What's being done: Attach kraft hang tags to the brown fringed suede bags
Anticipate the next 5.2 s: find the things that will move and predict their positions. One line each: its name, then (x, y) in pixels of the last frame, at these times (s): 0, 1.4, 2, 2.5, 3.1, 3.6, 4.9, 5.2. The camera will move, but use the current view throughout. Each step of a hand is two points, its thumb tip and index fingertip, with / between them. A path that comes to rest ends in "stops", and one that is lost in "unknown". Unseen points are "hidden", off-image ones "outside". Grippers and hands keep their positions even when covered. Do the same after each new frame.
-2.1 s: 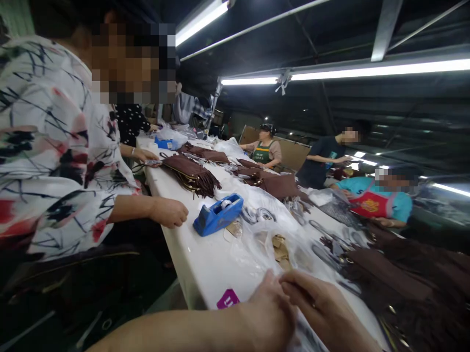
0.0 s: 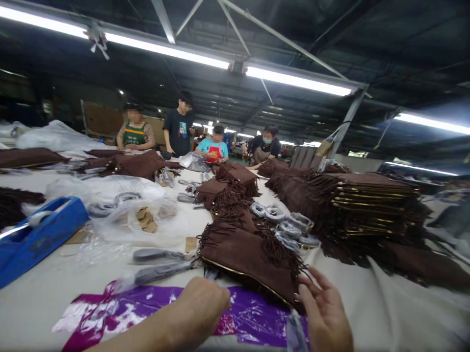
brown fringed suede bag: (250, 259) (255, 265) (261, 263) (267, 259) (253, 264) (255, 259) (251, 244) (252, 244)
coiled strap in plastic wrap: (258, 209) (258, 209) (260, 205) (224, 245) (198, 287) stops
left hand: (215, 307)/(218, 321) (281, 246)/(281, 253) (276, 210)/(277, 209) (228, 246)/(229, 238) (223, 272)/(227, 260) (229, 235)/(230, 238) (219, 257)/(223, 244) (218, 252)/(221, 244)
right hand: (297, 286)/(299, 272) (305, 282)/(298, 279) unknown

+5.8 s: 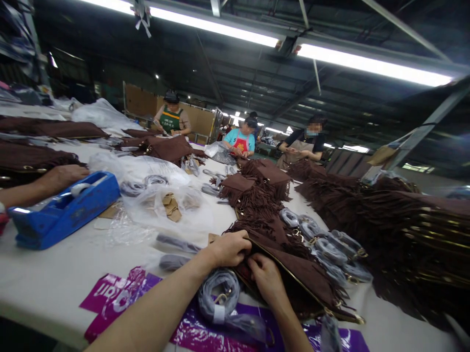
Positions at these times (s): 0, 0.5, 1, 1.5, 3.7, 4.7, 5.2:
brown fringed suede bag: (286, 269) (287, 268) (292, 274) (292, 271) hidden (301, 278) (302, 274)
coiled strap in plastic wrap: (219, 294) (219, 294) (213, 289) (194, 265) (200, 275) (200, 273) (210, 287)
left hand: (243, 255)/(246, 258) (252, 248)/(249, 252) (263, 341)/(253, 327) (237, 261)/(231, 263) (244, 271)/(248, 262) (244, 263)/(244, 265) (249, 253)/(249, 266)
right hand: (248, 258)/(247, 268) (249, 252)/(248, 256) (252, 254)/(251, 261) (258, 262)/(258, 271) unknown

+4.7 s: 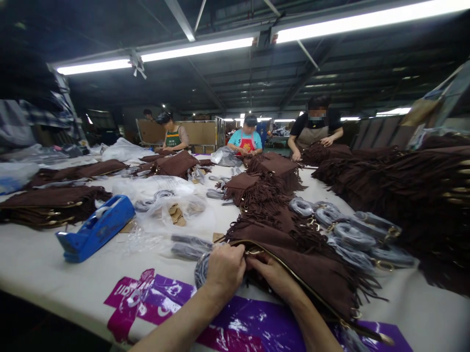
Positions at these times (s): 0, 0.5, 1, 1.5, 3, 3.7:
brown fringed suede bag: (301, 266) (299, 261) (295, 256) (300, 256) (295, 266) (296, 268)
coiled strap in plastic wrap: (205, 272) (213, 283) (214, 293) (220, 295) (220, 298) (219, 301)
left hand: (240, 257)/(242, 259) (241, 246)/(243, 259) (247, 254)/(249, 263) (250, 259)/(253, 270) (248, 259)/(245, 269) (245, 263)/(243, 271)
right hand: (245, 257)/(247, 267) (248, 255)/(246, 260) (274, 245)/(273, 266) (280, 237)/(265, 235) (250, 254)/(250, 258) (249, 258)/(248, 263)

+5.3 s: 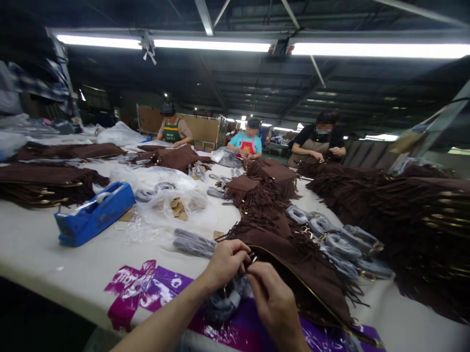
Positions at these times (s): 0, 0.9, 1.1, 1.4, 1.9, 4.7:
brown fringed suede bag: (294, 269) (289, 264) (286, 266) (286, 267) (285, 265) (279, 247)
left hand: (244, 254)/(249, 255) (250, 265)/(256, 271) (244, 272)/(250, 273) (254, 285)/(261, 286) outside/(360, 339) (232, 237)/(243, 240)
right hand: (248, 279)/(241, 277) (287, 286)/(274, 275) (291, 302)/(276, 282) outside/(348, 324) (381, 351)/(367, 340) (281, 287)/(274, 287)

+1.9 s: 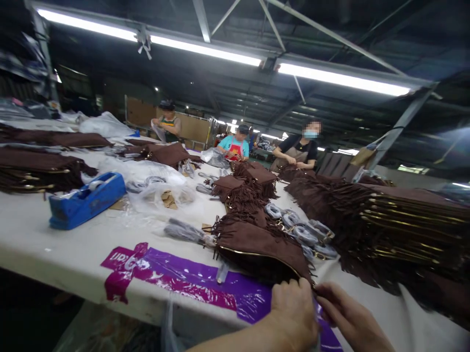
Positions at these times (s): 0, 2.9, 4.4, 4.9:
brown fringed suede bag: (261, 249) (254, 229) (250, 238) (239, 242)
left hand: (324, 331)/(307, 294) (218, 226)/(228, 229) (221, 256)/(220, 258) (190, 219)/(195, 214)
right hand: (319, 299)/(311, 295) (256, 262)/(250, 264) (248, 277)/(249, 280) unknown

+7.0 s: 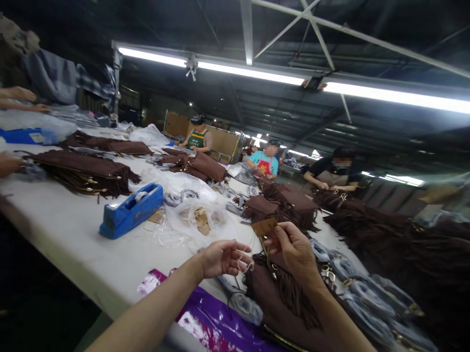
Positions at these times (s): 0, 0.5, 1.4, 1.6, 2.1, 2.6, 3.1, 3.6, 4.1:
brown fringed suede bag: (294, 303) (294, 303) (294, 303) (294, 303) (313, 318) (314, 309) (309, 307) (300, 298) (290, 289)
kraft hang tag with string: (264, 228) (280, 240) (280, 313) (281, 309) (283, 305) (281, 297) (280, 292) hidden hidden
left hand: (239, 243)/(250, 253) (266, 276)/(267, 273) (269, 277)/(275, 274) (264, 288)/(268, 280) (245, 300)/(244, 301) (246, 288)/(258, 290) (249, 292)/(249, 294) (239, 287)/(240, 294) (239, 286)/(241, 289)
right hand: (274, 226)/(273, 231) (295, 237)/(291, 242) (274, 277)/(263, 270) (276, 285)/(275, 293) (272, 330)/(272, 345) (271, 313)/(261, 312) (271, 300)/(263, 301) (268, 296)/(267, 307) (262, 283)/(265, 292)

